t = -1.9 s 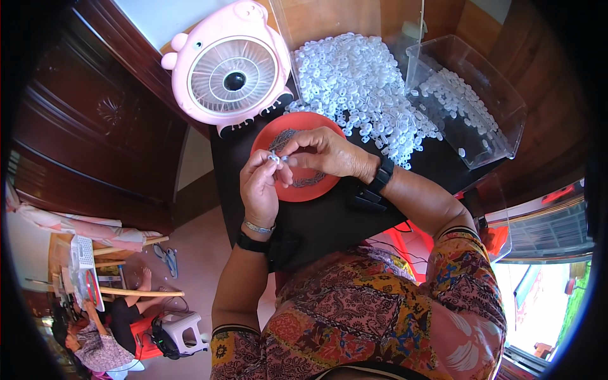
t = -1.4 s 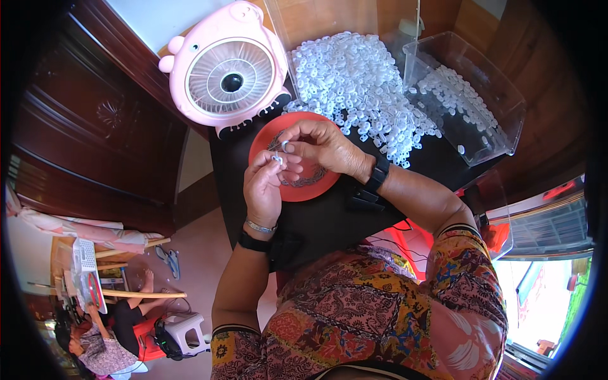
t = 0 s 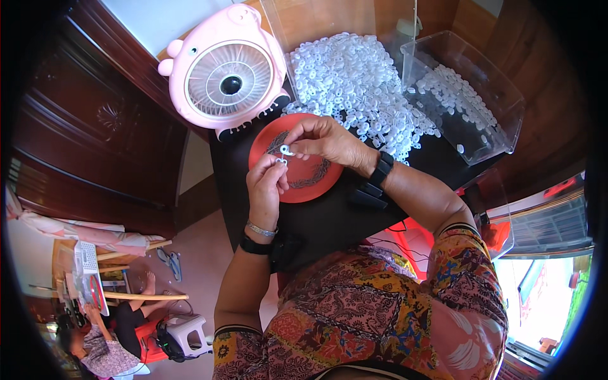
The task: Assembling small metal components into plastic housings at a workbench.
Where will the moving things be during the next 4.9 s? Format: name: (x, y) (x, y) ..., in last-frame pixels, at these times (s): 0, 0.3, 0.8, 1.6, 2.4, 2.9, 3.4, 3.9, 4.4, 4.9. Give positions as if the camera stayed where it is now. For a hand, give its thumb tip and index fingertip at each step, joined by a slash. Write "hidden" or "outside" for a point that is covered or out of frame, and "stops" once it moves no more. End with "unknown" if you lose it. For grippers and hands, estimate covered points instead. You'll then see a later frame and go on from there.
white plastic housing: (282, 161) (284, 163) (286, 163) (284, 160) hidden hidden hidden hidden hidden (375, 77)
left hand: (280, 162)/(284, 170) (282, 164)/(285, 169) (285, 165)/(288, 170) (277, 158)/(287, 164) (272, 162)/(286, 169) (270, 160)/(282, 159) (281, 160)/(290, 161) (278, 161)/(289, 166) (271, 160)/(285, 164) (300, 164)/(307, 174)
right hand: (292, 150)/(286, 146) (291, 151)/(286, 148) (291, 156)/(285, 151) (289, 173)/(283, 157) (289, 174)/(292, 168) (284, 176)/(272, 158) (289, 177)/(274, 153) (289, 176)/(289, 163) (286, 176)/(291, 165) (358, 79)/(354, 69)

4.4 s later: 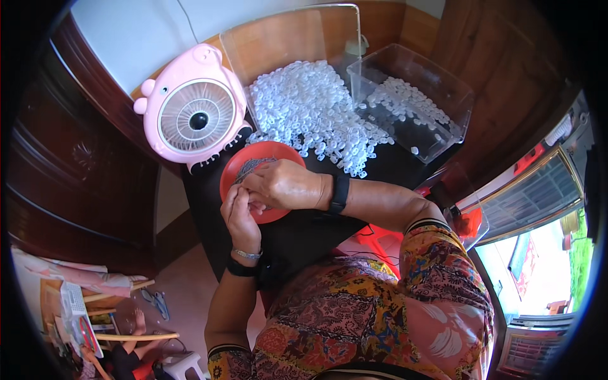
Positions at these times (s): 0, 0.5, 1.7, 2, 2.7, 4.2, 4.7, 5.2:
white plastic housing: hidden hidden (292, 177) (257, 180) hidden (237, 181) (247, 180) (252, 183)
left hand: (239, 186)/(253, 189) (266, 187)/(274, 196) (269, 185)/(279, 195) (252, 179)/(270, 187) (236, 176)/(245, 181) (236, 181)/(241, 185) (246, 182)/(251, 189) (252, 185)/(257, 190)
right hand: (254, 199)/(257, 188) (308, 103)/(304, 95) (300, 179)/(301, 172) (268, 180)/(265, 174) (249, 185)/(249, 176) (263, 182)/(259, 177) (250, 171)/(252, 176) (250, 177)/(252, 183)

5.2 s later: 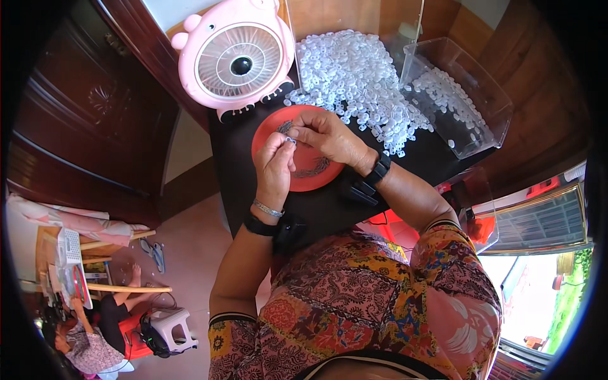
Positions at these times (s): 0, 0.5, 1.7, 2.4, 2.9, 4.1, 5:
left hand: (290, 141)/(294, 148) (290, 140)/(293, 147) (287, 140)/(289, 149) (283, 141)/(292, 146) (279, 141)/(288, 146) (278, 140)/(285, 146) (285, 145)/(287, 155)
right hand: (291, 133)/(292, 139) (301, 123)/(303, 124) (338, 98)/(336, 95) (295, 126)/(286, 124) (299, 130)/(290, 128) (297, 134)/(291, 136) (297, 133)/(289, 131)

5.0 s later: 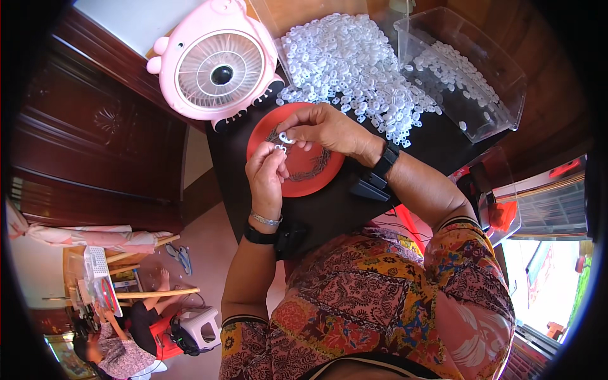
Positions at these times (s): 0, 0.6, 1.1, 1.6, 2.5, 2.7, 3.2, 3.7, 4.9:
white plastic cover: (284, 138) (281, 142) (285, 152) (282, 149) hidden hidden hidden hidden hidden
left hand: (278, 150)/(282, 160) (280, 147)/(284, 160) (275, 145)/(289, 150) (269, 146)/(282, 148) (266, 146)/(282, 152) (268, 144)/(282, 150) (273, 142)/(286, 150) (277, 141)/(289, 149) unknown
right hand: (288, 136)/(280, 135) (287, 143)/(278, 141) (285, 149)/(278, 143) (287, 161)/(277, 143) (299, 124)/(293, 109) (398, 20)/(403, 7) (360, 105)/(359, 106) (352, 105)/(355, 105) (297, 140)/(297, 135)

